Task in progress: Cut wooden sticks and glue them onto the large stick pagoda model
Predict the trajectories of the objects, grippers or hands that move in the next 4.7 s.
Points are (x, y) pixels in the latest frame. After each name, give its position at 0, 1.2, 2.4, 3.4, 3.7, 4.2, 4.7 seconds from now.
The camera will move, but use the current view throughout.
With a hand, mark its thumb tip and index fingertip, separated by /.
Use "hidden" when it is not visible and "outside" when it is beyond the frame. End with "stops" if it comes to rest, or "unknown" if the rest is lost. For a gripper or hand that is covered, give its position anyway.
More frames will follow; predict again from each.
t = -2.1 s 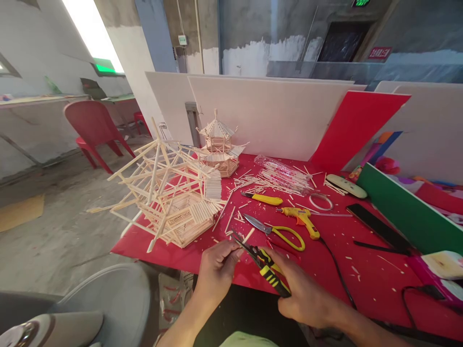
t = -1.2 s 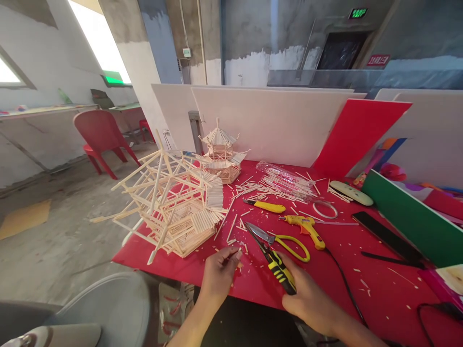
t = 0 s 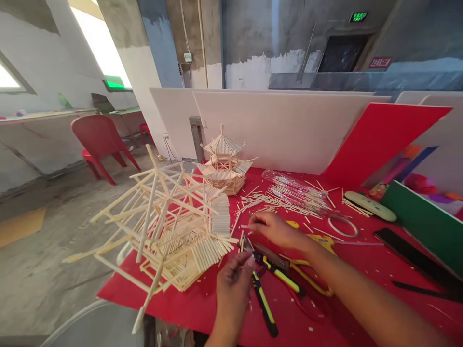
scissors with red and yellow handles: (298, 267) (288, 269) (312, 271) (293, 328) (277, 339) (270, 337) (272, 342)
short wooden stick: (251, 257) (224, 294) (191, 264) (218, 317) (239, 315) hidden hidden
left hand: (253, 262)/(253, 256) (230, 304)/(226, 294) (198, 268)/(197, 280) (220, 329)/(221, 330) (238, 337)/(239, 327) (242, 334)/(243, 319) (245, 333)/(245, 327)
right hand: (248, 226)/(249, 229) (315, 299)/(296, 262) (312, 281)/(311, 252) outside/(281, 298) outside/(266, 314) outside/(259, 312) outside/(258, 319)

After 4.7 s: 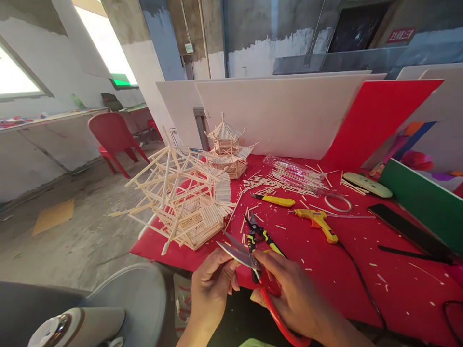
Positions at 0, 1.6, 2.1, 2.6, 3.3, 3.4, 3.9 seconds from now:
scissors with red and yellow handles: (258, 266) (307, 252) stops
yellow hot glue gun: (317, 220) (317, 220) (311, 214) (305, 207) (238, 211) (238, 210) (282, 200)
left hand: (239, 261)/(239, 260) (203, 225)/(200, 234) (203, 221)/(201, 231) (203, 218)/(202, 231) (202, 218)/(203, 234) (202, 219)/(204, 236) (207, 232)/(207, 242)

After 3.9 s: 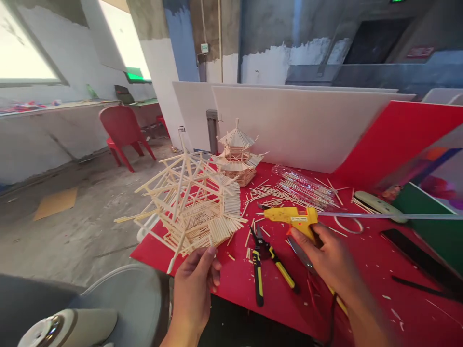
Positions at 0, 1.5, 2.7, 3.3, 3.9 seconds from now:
yellow hot glue gun: (297, 219) (331, 246) stops
left hand: (217, 248)/(215, 257) (253, 248)/(252, 251) (218, 268)/(220, 275) (214, 261)/(219, 277) (214, 248)/(210, 261)
right hand: (296, 231)/(297, 230) (267, 193)/(266, 188) (215, 258)/(216, 272) (210, 250)/(216, 273) (212, 254)/(211, 271)

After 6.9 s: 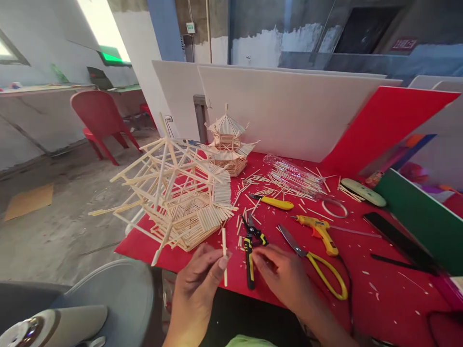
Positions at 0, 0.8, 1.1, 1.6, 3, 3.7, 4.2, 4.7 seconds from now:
black and yellow snips: (252, 241) (264, 244) (296, 252) (270, 272) (270, 280) (275, 272) (286, 275) (288, 297)
thin wooden stick: (224, 254) (234, 248) (237, 245) (245, 241) (246, 253) (246, 243) (243, 241) (248, 238)
left hand: (228, 261)/(224, 257) (238, 250)/(238, 249) (241, 246)/(241, 246) (246, 249)/(247, 254) (247, 259)/(243, 279) (244, 246)/(250, 253) (253, 241)/(248, 225) (253, 244)/(250, 245)
right hand: (256, 255)/(252, 258) (270, 264)/(272, 232) (316, 251)/(274, 245) (288, 306)/(268, 252) (291, 324)/(262, 260) (284, 305)/(268, 264) (292, 316)/(266, 282) (318, 340)/(268, 304)

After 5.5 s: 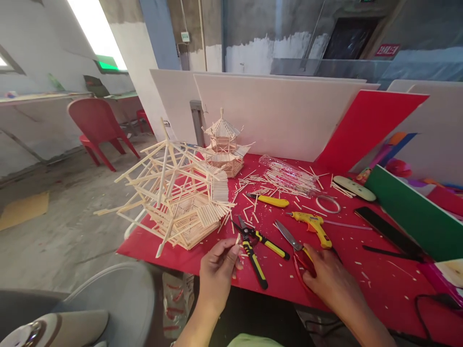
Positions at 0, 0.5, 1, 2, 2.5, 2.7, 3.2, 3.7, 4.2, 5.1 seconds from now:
scissors with red and yellow handles: (299, 249) (275, 263) (256, 274) (307, 261) (300, 263) stops
thin wooden stick: (237, 241) (226, 250) (219, 246) (205, 240) (195, 220) (195, 220) (234, 244) (202, 236) (195, 221) (197, 220)
left hand: (239, 246)/(239, 243) (224, 251)/(229, 251) (222, 256)/(222, 273) (209, 241)/(208, 241) (198, 223)/(200, 234) (197, 220)/(200, 235) (230, 250)/(228, 252) (200, 236)/(201, 241) (197, 219)/(194, 232) (199, 215)/(193, 223)
right hand: (312, 269)/(307, 246) (278, 295)/(271, 249) (256, 300)/(244, 264) (305, 272)/(307, 252) (313, 259)/(312, 253) unknown

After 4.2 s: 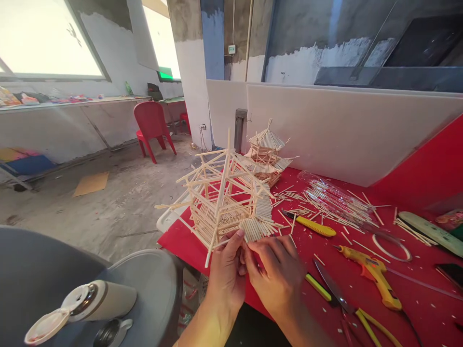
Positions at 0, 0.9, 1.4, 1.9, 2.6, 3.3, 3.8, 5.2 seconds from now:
scissors with red and yellow handles: (350, 309) (350, 309) (350, 309) (350, 309) (350, 309) (350, 309) (350, 309) (327, 314)
yellow hot glue gun: (371, 269) (371, 269) hidden hidden (302, 232) (286, 225) (378, 260) (407, 274)
thin wooden stick: (241, 231) (244, 231) (244, 228) (244, 229) (243, 230) (240, 237) (274, 281) hidden
left hand: (245, 230)/(238, 242) (248, 227)/(237, 232) (251, 230)/(237, 230) (249, 229)/(237, 230) (248, 231)/(237, 231) (247, 243)/(237, 235) (282, 286)/(276, 282) (307, 293)/(303, 309)

